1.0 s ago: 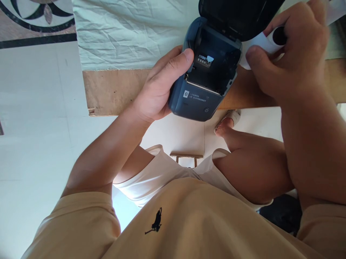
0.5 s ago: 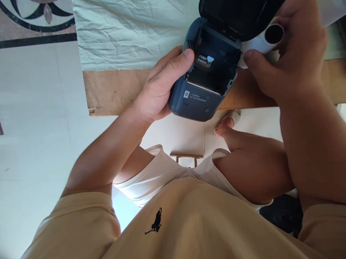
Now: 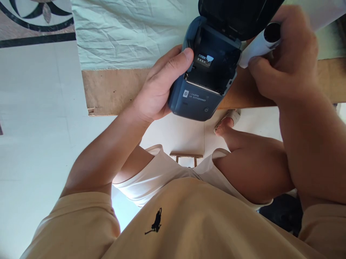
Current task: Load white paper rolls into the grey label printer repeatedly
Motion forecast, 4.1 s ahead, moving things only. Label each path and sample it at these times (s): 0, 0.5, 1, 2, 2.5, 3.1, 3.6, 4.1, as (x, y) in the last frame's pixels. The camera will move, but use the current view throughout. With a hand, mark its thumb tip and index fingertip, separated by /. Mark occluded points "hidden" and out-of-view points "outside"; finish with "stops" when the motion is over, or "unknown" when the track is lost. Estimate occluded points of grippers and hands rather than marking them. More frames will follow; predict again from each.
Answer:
grey label printer: (206, 70) (206, 70) (204, 73) (202, 76) (202, 77) (201, 78) (200, 71) (200, 72)
white paper roll with wide black core: (261, 44) (272, 37) (234, 54) (212, 66) (207, 70) (209, 69) (203, 70) (206, 59)
left hand: (188, 51)/(201, 63) (189, 50)/(196, 67) (190, 49)/(195, 68) (191, 52)/(198, 70) (193, 52)/(199, 73) (194, 53)/(194, 72) (188, 47)/(192, 71) (189, 48)/(189, 67)
right hand: (258, 61)/(257, 24) (259, 56)/(270, 12) (239, 76)/(246, 42) (210, 79)/(220, 54) (218, 77)/(218, 62) (235, 69)/(230, 36) (209, 96)/(202, 82) (214, 94)/(214, 72)

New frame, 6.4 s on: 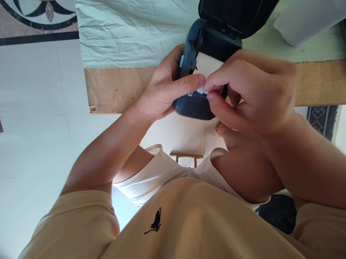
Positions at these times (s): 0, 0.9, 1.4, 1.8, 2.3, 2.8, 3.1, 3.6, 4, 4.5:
white paper roll with wide black core: (207, 68) (207, 68) (211, 72) (210, 71) (211, 73) (211, 75) (213, 95) (212, 95) (207, 97) (205, 95)
left hand: (206, 76)/(204, 61) (208, 75)/(204, 64) (205, 76)/(205, 54) (205, 76)/(206, 58) (206, 78)/(205, 55) (206, 84)/(210, 42) (205, 84)/(211, 42) (205, 78)/(209, 39) (206, 76)/(210, 39) (203, 70)/(206, 37)
right hand: (220, 95)/(209, 87) (220, 96)/(209, 89) (226, 84)/(238, 73) (211, 94)/(243, 85) (233, 87)/(230, 78) (264, 50)/(269, 60) (224, 87)/(242, 55) (222, 82)/(230, 30) (216, 87)/(230, 31) (219, 80)/(230, 29)

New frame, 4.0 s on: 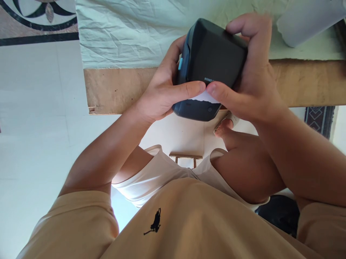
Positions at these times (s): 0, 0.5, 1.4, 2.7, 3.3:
grey label printer: (209, 70) (208, 69) (211, 60) (211, 64) (213, 59)
left hand: (204, 77)/(208, 41) (201, 72)/(205, 39) (179, 37)/(213, 33) (180, 44)/(198, 57) (182, 38)/(221, 38)
right hand: (214, 88)/(228, 33) (218, 81)/(228, 31) (219, 81)/(237, 17) (223, 77)/(232, 27) (228, 72)/(236, 23)

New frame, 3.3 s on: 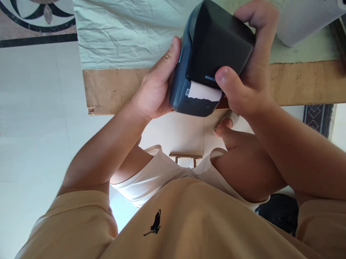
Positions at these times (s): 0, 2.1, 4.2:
grey label printer: (209, 59) (202, 65) (199, 66)
white paper roll with wide black core: (205, 92) (206, 63) (264, 41)
left hand: (179, 38)/(216, 38) (187, 47)/(192, 59) (186, 47)/(190, 63)
right hand: (224, 71)/(231, 23) (261, 51)/(246, 43) (289, 22)/(252, 54)

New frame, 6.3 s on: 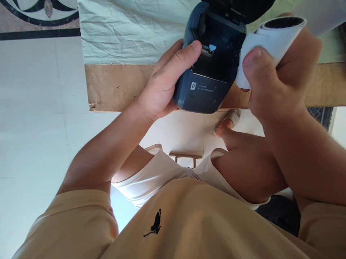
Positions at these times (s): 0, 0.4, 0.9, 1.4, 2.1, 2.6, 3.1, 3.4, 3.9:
white paper roll with wide black core: (273, 45) (273, 43) (271, 43) (270, 50) (266, 48) (268, 45) stops
left hand: (200, 38)/(203, 57) (200, 28)/(204, 59) (199, 38)/(204, 57) (200, 40)/(203, 58) (198, 41)/(206, 53) (199, 40)/(213, 47) unknown
right hand: (254, 54)/(251, 76) (251, 58)/(253, 75) (252, 55)/(257, 70) (239, 68)/(246, 58) (244, 52)/(245, 51) (252, 47)/(248, 51) (257, 48)/(255, 38) (255, 50)/(257, 34) (254, 54)/(255, 37)

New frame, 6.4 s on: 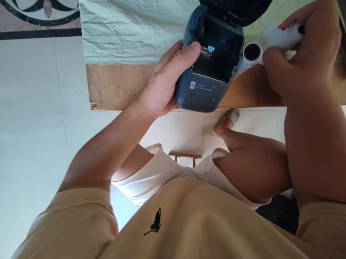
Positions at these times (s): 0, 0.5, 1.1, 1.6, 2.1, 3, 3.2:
thick white paper roll with narrow core: (282, 39) (286, 41) (279, 41) (281, 40) (261, 46) (211, 61) (216, 66)
right hand: (279, 56)/(283, 28) (287, 57)/(289, 19) (274, 61)/(272, 28) (271, 61)/(273, 25) unknown

